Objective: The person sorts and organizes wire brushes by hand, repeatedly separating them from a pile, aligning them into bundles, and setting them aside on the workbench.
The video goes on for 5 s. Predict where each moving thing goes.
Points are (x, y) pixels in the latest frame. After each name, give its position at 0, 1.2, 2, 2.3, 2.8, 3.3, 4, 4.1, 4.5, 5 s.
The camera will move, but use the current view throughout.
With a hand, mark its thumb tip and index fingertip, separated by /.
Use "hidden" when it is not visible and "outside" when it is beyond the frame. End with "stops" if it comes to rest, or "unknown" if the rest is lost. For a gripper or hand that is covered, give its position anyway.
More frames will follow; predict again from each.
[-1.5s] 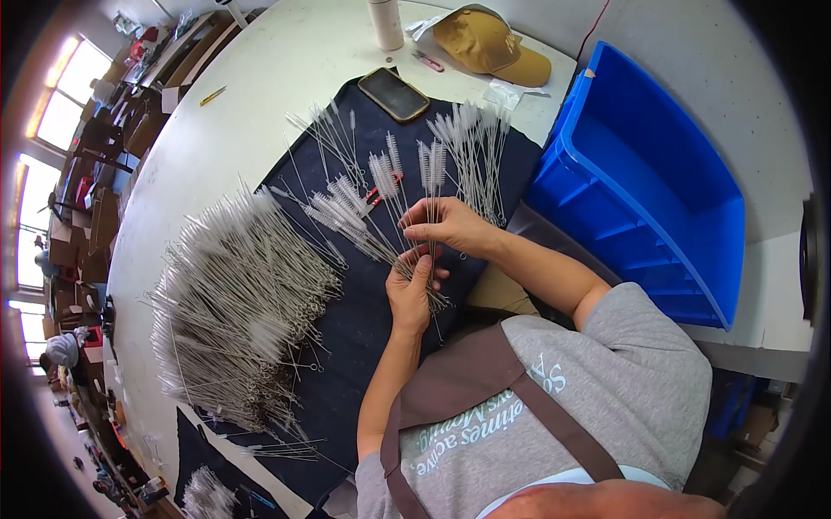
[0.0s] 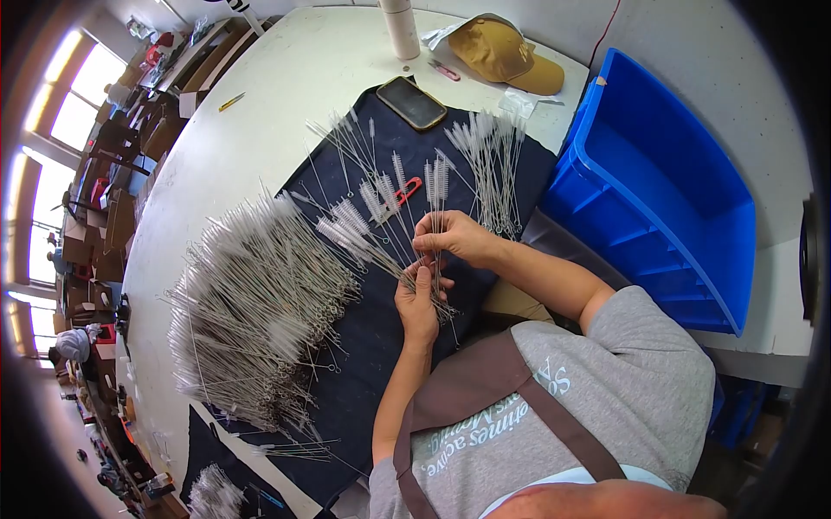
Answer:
small bundle of wire brushes: (405, 236) (403, 231) (403, 225) (404, 222) (402, 225) (390, 227) (385, 231) (385, 230) (387, 229) (400, 231)
left hand: (423, 267)/(428, 259) (433, 255)/(437, 250) (410, 252)/(415, 241) (412, 248)/(420, 239) (417, 246)/(421, 238) (413, 257)/(417, 248) (406, 260)/(409, 253) (404, 258)/(408, 250) (400, 254)/(407, 244) (421, 254)/(431, 255)
right hand: (418, 242)/(420, 239) (409, 250)/(401, 240) (403, 233)/(403, 223) (408, 227)/(406, 221) (432, 195)/(449, 160) (374, 243)/(380, 237) (368, 247)/(372, 241) (370, 246)/(372, 239) (402, 213)/(407, 189) (397, 250)/(392, 219)

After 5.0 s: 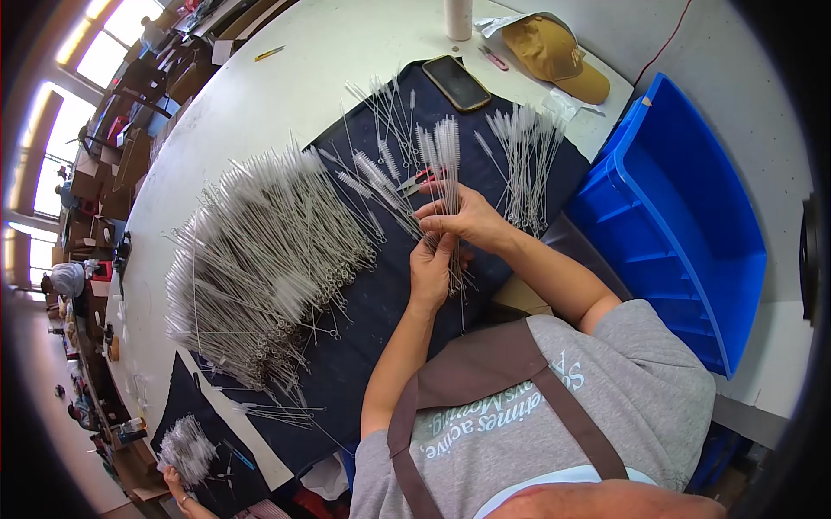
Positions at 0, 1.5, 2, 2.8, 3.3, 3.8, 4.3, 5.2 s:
small bundle of wire brushes: (431, 205) (439, 221) (430, 222) (450, 248) (303, 451) (303, 391) (482, 165) hidden
left hand: (449, 232)/(457, 235) (461, 244)/(462, 235) (455, 251)/(457, 247) (454, 275)/(440, 274) (337, 451)/(341, 439) (353, 404)/(352, 398) (498, 199)/(489, 197) (522, 263)/(511, 225)
right hand: (426, 223)/(425, 191) (440, 197)/(443, 202) (407, 234)/(412, 221) (508, 193)/(501, 201) (360, 368)/(356, 366) (324, 440)/(295, 409) (527, 172)/(555, 166) (542, 169)/(557, 158)

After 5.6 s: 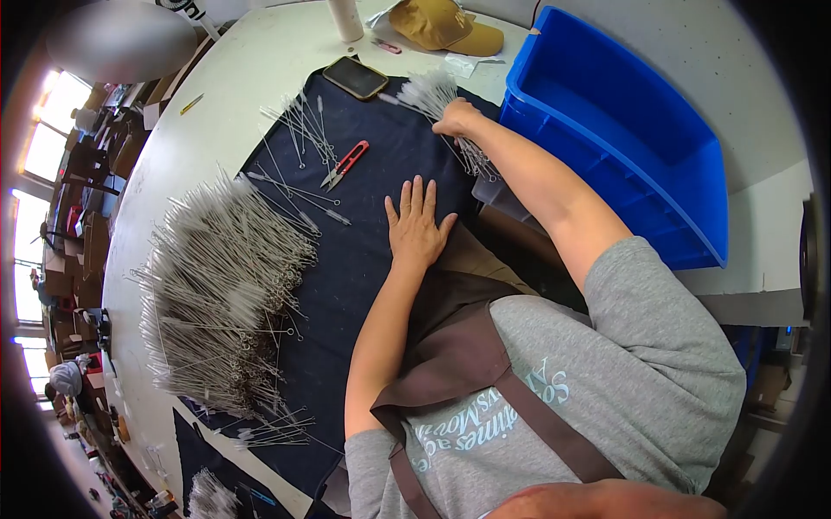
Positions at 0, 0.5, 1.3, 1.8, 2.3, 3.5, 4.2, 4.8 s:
large bundle of wire brushes: (449, 123) (460, 109) (320, 241) (355, 202) (339, 263) (357, 254) (347, 205) (315, 196)
left hand: (453, 214)/(430, 181) (453, 217)/(429, 182) (325, 233)/(321, 228) (331, 165)/(312, 147) (397, 259)/(373, 245) (400, 279)/(389, 269) (391, 220)/(374, 214) (360, 207)/(343, 204)
right hand: (440, 131)/(464, 103) (444, 113)/(450, 119) (340, 194)/(349, 246) (254, 220)/(240, 192) (395, 170)/(390, 207) (380, 239)/(373, 234) (382, 174)/(369, 175) (353, 135)/(346, 145)

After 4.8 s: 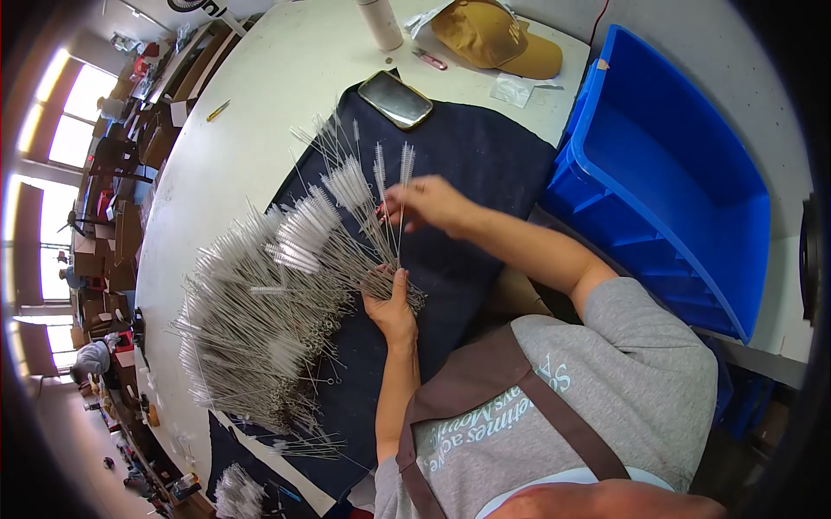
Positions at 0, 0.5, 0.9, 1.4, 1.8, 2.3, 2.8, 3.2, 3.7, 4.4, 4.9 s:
large bundle of wire brushes: (353, 239) (338, 236) (335, 244) (335, 251) (330, 253) (336, 258) (342, 256) (336, 261) (335, 264) (363, 245) (368, 251)
red thread snips: (383, 211) (383, 211) (383, 211) (383, 211) (377, 220) (422, 148) (387, 176) (404, 167) (407, 287) stops
left hand: (400, 271)/(383, 266) (385, 266)/(369, 262) (383, 276)/(367, 271) (376, 280)/(361, 277) (373, 280)/(361, 278) (375, 281)/(362, 279) (380, 285)/(368, 282) (376, 291)/(363, 288) (381, 284)/(364, 278) (402, 273)/(385, 266) (401, 274)/(385, 268)
right hand: (393, 194)/(386, 200) (418, 131)/(411, 140) (379, 177)/(383, 165) (379, 163)/(380, 157) (394, 209)/(391, 205) (433, 153)/(430, 141) (408, 173)/(403, 159) (426, 164)/(431, 153) (367, 183)/(379, 152) (383, 234)/(381, 234) (389, 237)/(394, 230)

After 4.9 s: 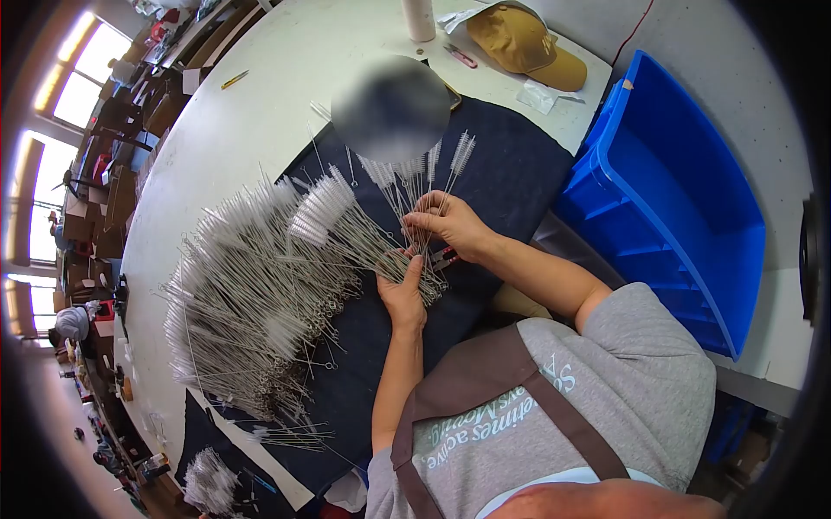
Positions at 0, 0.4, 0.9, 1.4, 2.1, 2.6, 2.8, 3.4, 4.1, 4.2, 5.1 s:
large bundle of wire brushes: (387, 231) (397, 227) (412, 229) (409, 227) (409, 230) (413, 223) (416, 223) (418, 229) (427, 226) stops
left hand: (418, 259)/(401, 251) (427, 261)/(413, 249) (443, 257)/(430, 234) (444, 260)/(430, 239) (418, 254)/(422, 247) (426, 251)/(425, 247) (438, 256)/(427, 249) (445, 263)/(431, 256) (447, 266)/(430, 256) (449, 266)/(432, 257) (452, 271)/(437, 261)
right hand: (412, 217)/(417, 212) (417, 223)/(414, 210) (421, 235)/(423, 226) (419, 238)/(420, 230) (423, 220)/(420, 221) (430, 215)/(424, 219) (435, 216)/(430, 218) (479, 182)/(438, 206) (451, 252)/(444, 244) (452, 247)/(448, 235) (447, 181)/(440, 159)

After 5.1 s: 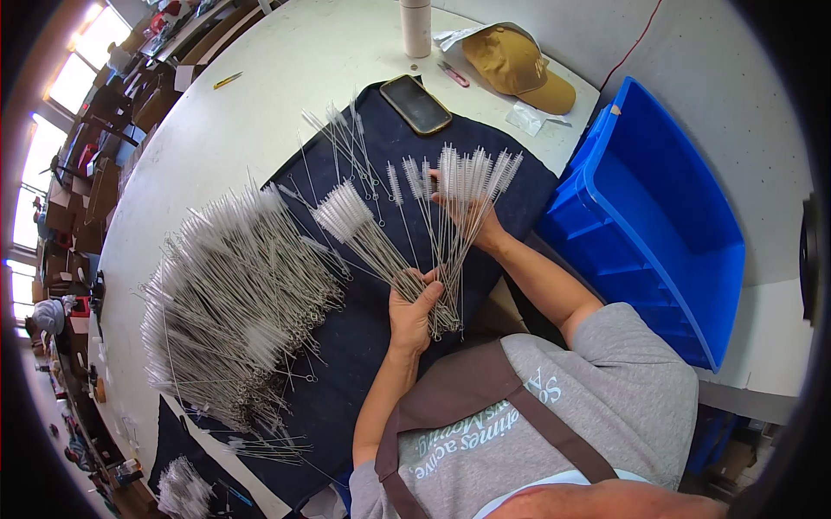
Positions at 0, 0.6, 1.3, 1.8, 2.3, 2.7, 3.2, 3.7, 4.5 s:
large bundle of wire brushes: (421, 240) (418, 240) (421, 249) (416, 275) (421, 259) (411, 233) (396, 221) (392, 224) (386, 240)
left hand: (438, 286)/(423, 275) (436, 288)/(420, 278) (438, 293)/(423, 283) (437, 314)/(421, 303) (439, 298)/(426, 287) (414, 260)/(415, 240) (404, 250)/(396, 235) (425, 264)/(398, 237) (411, 279)/(391, 263)
right hand: (437, 197)/(431, 175) (441, 193)/(434, 174) (410, 244)/(404, 245) (359, 122)/(354, 129) (478, 293)/(449, 277) (417, 245)/(418, 235) (402, 232)/(404, 223) (393, 243)/(396, 235) (367, 126)/(367, 132)

